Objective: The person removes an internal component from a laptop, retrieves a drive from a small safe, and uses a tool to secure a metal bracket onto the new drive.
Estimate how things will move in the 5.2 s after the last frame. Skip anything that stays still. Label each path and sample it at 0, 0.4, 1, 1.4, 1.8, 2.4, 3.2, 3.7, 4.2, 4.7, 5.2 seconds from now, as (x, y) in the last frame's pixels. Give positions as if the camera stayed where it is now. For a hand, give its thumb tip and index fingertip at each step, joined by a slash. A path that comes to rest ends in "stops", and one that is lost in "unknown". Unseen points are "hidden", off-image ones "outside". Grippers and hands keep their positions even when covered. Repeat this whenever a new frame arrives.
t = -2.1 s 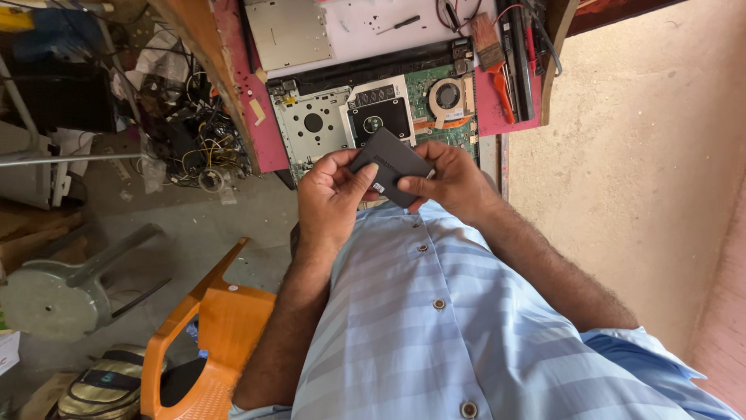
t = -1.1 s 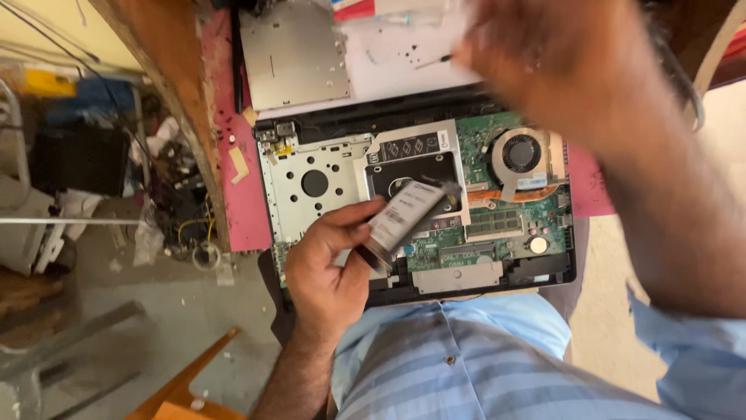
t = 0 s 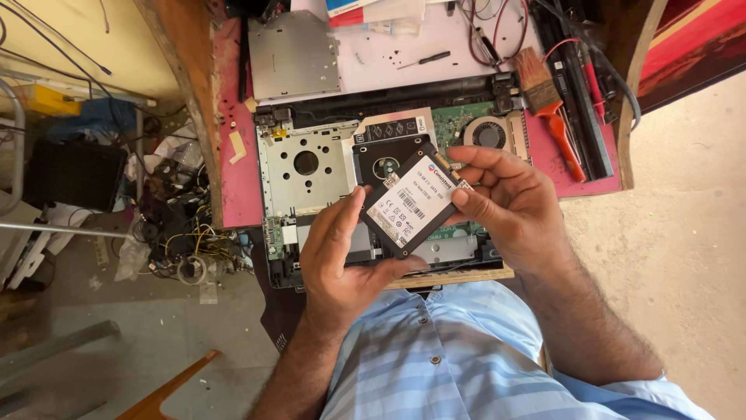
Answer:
black 2.5-inch SSD: (414, 202) (413, 204) (419, 215) (426, 225) (415, 227) (447, 263) (418, 280) (476, 238) (466, 219) (421, 162) (411, 165)
silver metal drive caddy: (394, 156) (394, 156) (394, 156) (394, 156) (394, 156) (394, 156) (394, 156) (394, 156) (399, 160) (380, 166) (390, 174)
left hand: (421, 264)/(359, 188) (418, 248)/(368, 188) (444, 246)/(382, 223) (412, 253)/(407, 227) (362, 221)/(433, 246) (444, 311)/(442, 253) (446, 317)/(418, 230) (424, 285)/(381, 186) (395, 229)/(352, 137) (385, 216)/(345, 137) (379, 225)/(346, 133)
right hand: (458, 193)/(451, 154) (459, 197)/(446, 166) (462, 189)/(455, 175) (467, 214)/(458, 189) (456, 207)/(451, 169) (470, 233)/(456, 197) (452, 315)/(438, 237) (507, 294)/(450, 217) (493, 278)/(470, 200) (464, 191)/(436, 146) (447, 188)/(419, 154)

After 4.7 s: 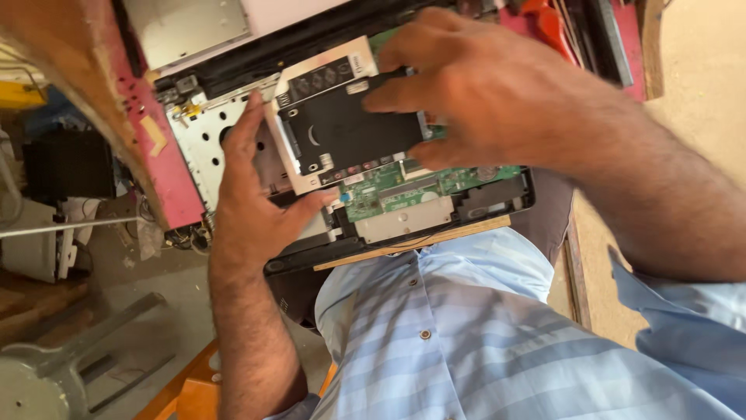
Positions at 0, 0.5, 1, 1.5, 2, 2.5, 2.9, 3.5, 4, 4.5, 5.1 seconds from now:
black 2.5-inch SSD: (362, 126) (355, 128) (340, 134) (334, 147) (335, 153) (336, 149) (335, 141) (339, 137) (338, 138) (317, 145) (306, 146)
silver metal drive caddy: (338, 119) (351, 124) (343, 127) (342, 136) (348, 138) (349, 135) (348, 129) (356, 123) (353, 123) (325, 130) (315, 133)
left hand: (337, 196)/(259, 104) (336, 204)/(264, 96) (335, 203)/(246, 95) (336, 209)/(235, 111) (339, 209)/(245, 112) (341, 213)/(249, 112) (345, 206)/(249, 112) (353, 209)/(244, 112) (347, 206)/(243, 111) (325, 209)/(211, 127) (331, 208)/(221, 149)
right hand: (427, 155)/(377, 101) (407, 150)/(362, 112) (395, 159)/(353, 121) (390, 173)/(348, 135) (364, 180)/(334, 157) (434, 134)/(415, 87) (416, 152)/(395, 83) (420, 149)/(439, 58) (427, 135)/(431, 56) (453, 109)/(449, 89) outside

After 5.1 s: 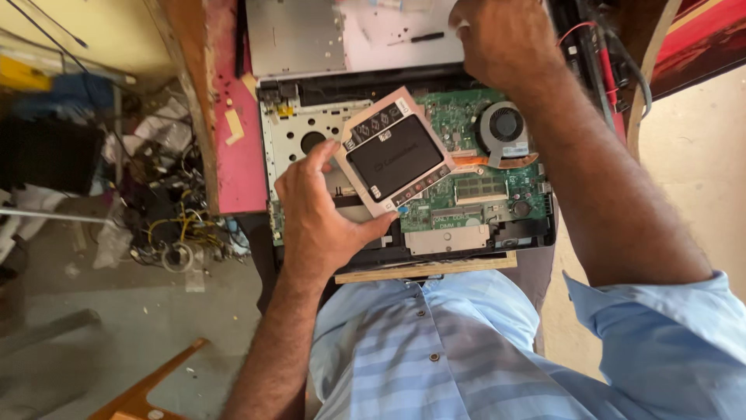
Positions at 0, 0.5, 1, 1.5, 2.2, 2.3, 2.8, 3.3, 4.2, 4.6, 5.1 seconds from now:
silver metal drive caddy: (393, 153) (393, 155) (398, 157) (397, 158) (393, 154) (392, 154) (392, 152) (395, 151) (413, 195) (400, 204) (392, 208)
small black screwdriver: (420, 39) (429, 39) (471, 129) (415, 143) (394, 140) (390, 137) (391, 135) (516, 112) hidden hidden hidden
left hand: (392, 217)/(332, 142) (393, 216)/(335, 142) (399, 221)/(343, 143) (402, 223)/(339, 142) (403, 223)/(341, 142) (403, 223)/(342, 142) (400, 219)/(342, 139) (396, 215)/(335, 139) (316, 223)/(369, 189) (383, 243)/(389, 210) (366, 223)/(356, 193)
right hand: (467, 35)/(458, 23) (455, 39)/(455, 32) (491, 126)/(501, 117) (446, 130)/(450, 132) (441, 123)/(448, 131) (441, 123)/(446, 127) (440, 127)/(445, 129) (535, 108)/(549, 95) (464, 189)/(460, 160) (455, 204)/(455, 177) (440, 216)/(446, 185)

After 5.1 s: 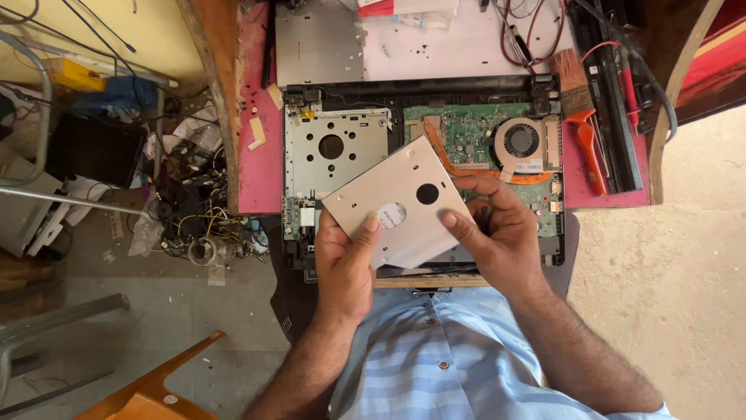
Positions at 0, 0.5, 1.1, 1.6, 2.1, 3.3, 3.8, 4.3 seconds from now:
silver metal drive caddy: (399, 205) (402, 214) (383, 183) (401, 171) (410, 168) stops
small clear bag of screws: (396, 47) (396, 47) (400, 40) (526, 83) (585, 278) (385, 272) (366, 271) (373, 255)
left hand: (372, 218)/(365, 189) (388, 229)/(380, 197) (375, 185)/(362, 162) (397, 167)/(357, 132) (392, 167)/(365, 149) (376, 268)/(380, 271) (355, 267)/(364, 265) (355, 259)/(378, 251)
right hand: (446, 216)/(454, 186) (445, 232)/(435, 219) (410, 45)/(429, 36) (555, 101)/(559, 105) (596, 294)/(597, 288) (391, 282)/(395, 275) (382, 290)/(380, 276) (394, 252)/(396, 251)

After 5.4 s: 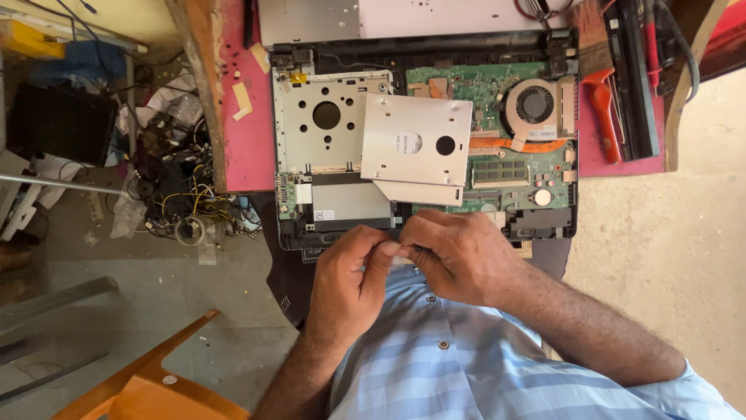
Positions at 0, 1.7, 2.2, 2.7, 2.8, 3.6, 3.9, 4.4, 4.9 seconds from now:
small black screwdriver: hidden hidden hidden hidden hidden hidden (592, 272) (549, 262) (532, 253)
small clear bag of screws: (400, 255) (392, 237) (278, 218) (296, 209) (301, 192) hidden hidden hidden hidden
left hand: (392, 241)/(388, 245) (381, 238)/(385, 233) (277, 221)/(283, 221) (298, 219)/(300, 215) (303, 199)/(304, 194) outside outside outside outside
right hand: (407, 253)/(410, 245) (392, 243)/(402, 235) (421, 233)/(407, 226) outside outside (623, 229)/(626, 234) (576, 253)/(582, 252) (535, 248)/(539, 247) (523, 244)/(527, 240)

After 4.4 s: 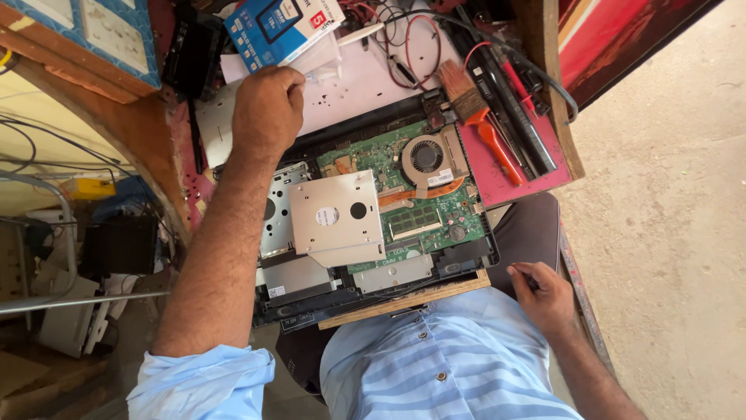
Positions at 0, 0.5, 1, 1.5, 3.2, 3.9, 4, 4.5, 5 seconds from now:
small black screwdriver: (528, 280) (515, 274) (515, 270) (518, 271) hidden hidden hidden hidden hidden
left hand: (300, 88)/(301, 82) (300, 94)/(297, 91) (280, 103)/(274, 103) (321, 120)/(319, 116) unknown
right hand: (511, 269)/(515, 267) (503, 267)/(507, 262) (503, 263)/(507, 261) (504, 264)/(509, 262) (520, 247)/(519, 250) (538, 304)/(541, 307) (578, 300)/(575, 299) (381, 385)/(371, 377) (378, 341)/(374, 333)

